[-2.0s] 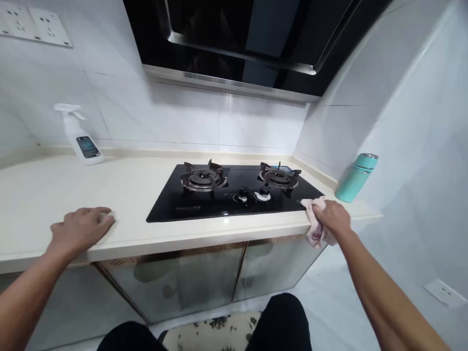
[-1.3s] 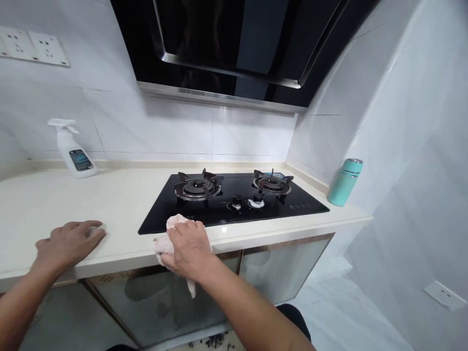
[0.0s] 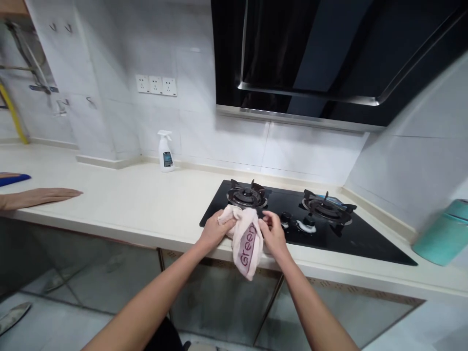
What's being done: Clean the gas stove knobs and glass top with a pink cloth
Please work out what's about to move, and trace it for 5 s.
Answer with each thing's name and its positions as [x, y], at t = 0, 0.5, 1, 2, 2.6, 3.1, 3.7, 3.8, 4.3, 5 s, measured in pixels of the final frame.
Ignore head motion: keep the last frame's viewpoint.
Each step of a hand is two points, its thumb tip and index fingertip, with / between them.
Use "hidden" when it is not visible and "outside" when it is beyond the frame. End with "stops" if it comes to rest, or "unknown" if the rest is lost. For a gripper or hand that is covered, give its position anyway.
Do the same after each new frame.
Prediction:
pink cloth: [246, 239] [241, 235] [224, 230] [229, 237] [228, 230] [228, 231] [233, 231] [234, 230] [234, 229] [244, 235]
left hand: [237, 221]/[234, 216] [233, 221]/[233, 217] [204, 198]/[203, 196] [264, 227]/[262, 233] [275, 213]/[276, 216] [281, 219]/[277, 220] [282, 223]/[276, 223] [281, 223]/[277, 224] [291, 225]/[277, 219] [288, 222]/[284, 219]
right hand: [260, 219]/[260, 215] [239, 241]/[248, 239] [279, 224]/[271, 228] [286, 249]/[277, 246] [296, 224]/[294, 227] [291, 225]/[290, 228] [288, 227]/[288, 228] [285, 227]/[284, 227] [306, 235]/[299, 235] [322, 241]/[314, 242]

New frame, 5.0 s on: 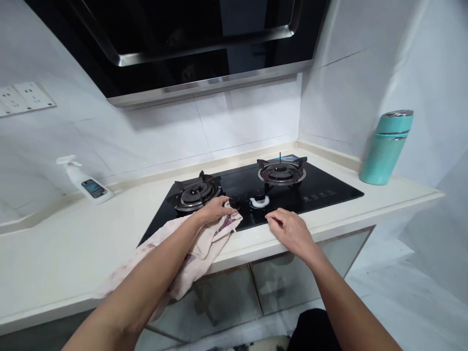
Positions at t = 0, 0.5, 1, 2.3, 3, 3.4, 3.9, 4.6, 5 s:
pink cloth: [189, 252] [182, 249] [179, 245] [187, 248] [186, 250] [192, 248] [187, 252] stops
left hand: [236, 212]/[235, 208] [233, 213]/[231, 216] [240, 223]/[240, 211] [242, 216]/[231, 205] [238, 223]/[240, 215] [254, 219]/[244, 207] [242, 221]/[240, 210] [235, 222]/[232, 214] [236, 217]/[230, 211]

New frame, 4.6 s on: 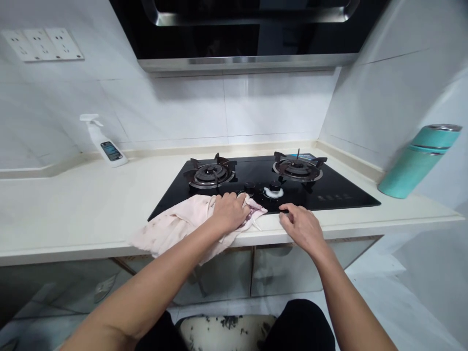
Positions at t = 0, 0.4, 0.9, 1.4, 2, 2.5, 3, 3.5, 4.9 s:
pink cloth: [196, 224] [197, 223] [196, 227] [221, 229] [228, 227] [231, 228] [238, 229] [236, 228] [233, 228]
left hand: [248, 205]/[245, 198] [249, 201]/[243, 194] [253, 214]/[254, 200] [261, 229]/[267, 220] [276, 225]/[276, 210] [285, 218]/[273, 205] [290, 213]/[277, 202] [284, 209]/[276, 199] [281, 210]/[274, 201]
right hand: [283, 214]/[280, 210] [283, 214]/[280, 209] [265, 214]/[267, 218] [304, 192]/[304, 194] [270, 178]/[269, 177] [273, 177]/[276, 189] [271, 171]/[272, 187] [284, 197]/[281, 200] [283, 191]/[276, 189]

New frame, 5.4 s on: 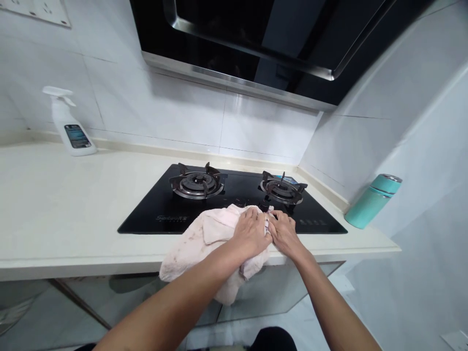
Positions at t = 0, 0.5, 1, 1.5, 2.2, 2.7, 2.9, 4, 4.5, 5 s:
pink cloth: [216, 246] [217, 245] [216, 246] [211, 244] [214, 245] [213, 247] [215, 247] [228, 229] [234, 233] [241, 236]
left hand: [268, 232]/[263, 220] [267, 233]/[262, 223] [266, 233]/[263, 220] [257, 233]/[259, 220] [261, 238]/[258, 231] [269, 238]/[261, 221] [274, 235]/[262, 218] [272, 235]/[268, 215] unknown
right hand: [270, 222]/[262, 215] [270, 217]/[267, 208] [269, 223]/[259, 218] [261, 225]/[253, 219] [275, 225]/[273, 228] [279, 220]/[276, 218] [276, 218]/[270, 212] unknown

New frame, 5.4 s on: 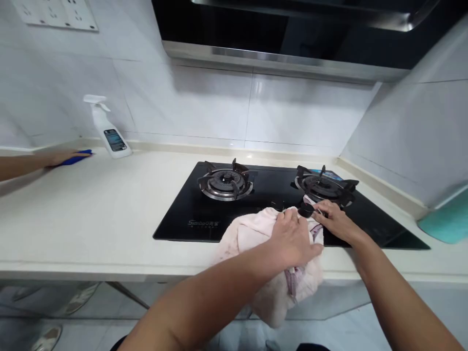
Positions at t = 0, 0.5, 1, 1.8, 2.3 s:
left hand: [323, 245]/[301, 221] [322, 244]/[305, 231] [321, 245]/[300, 217] [322, 246]/[302, 221] [322, 250]/[303, 223]
right hand: [312, 213]/[308, 212] [307, 203]/[304, 206] [310, 213]/[304, 212] stops

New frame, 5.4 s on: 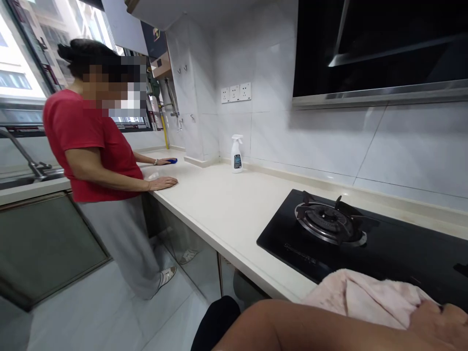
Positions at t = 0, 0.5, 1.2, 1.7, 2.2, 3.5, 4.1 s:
pink cloth: hidden hidden [388, 343] [380, 336] [374, 330] [373, 323] [373, 327]

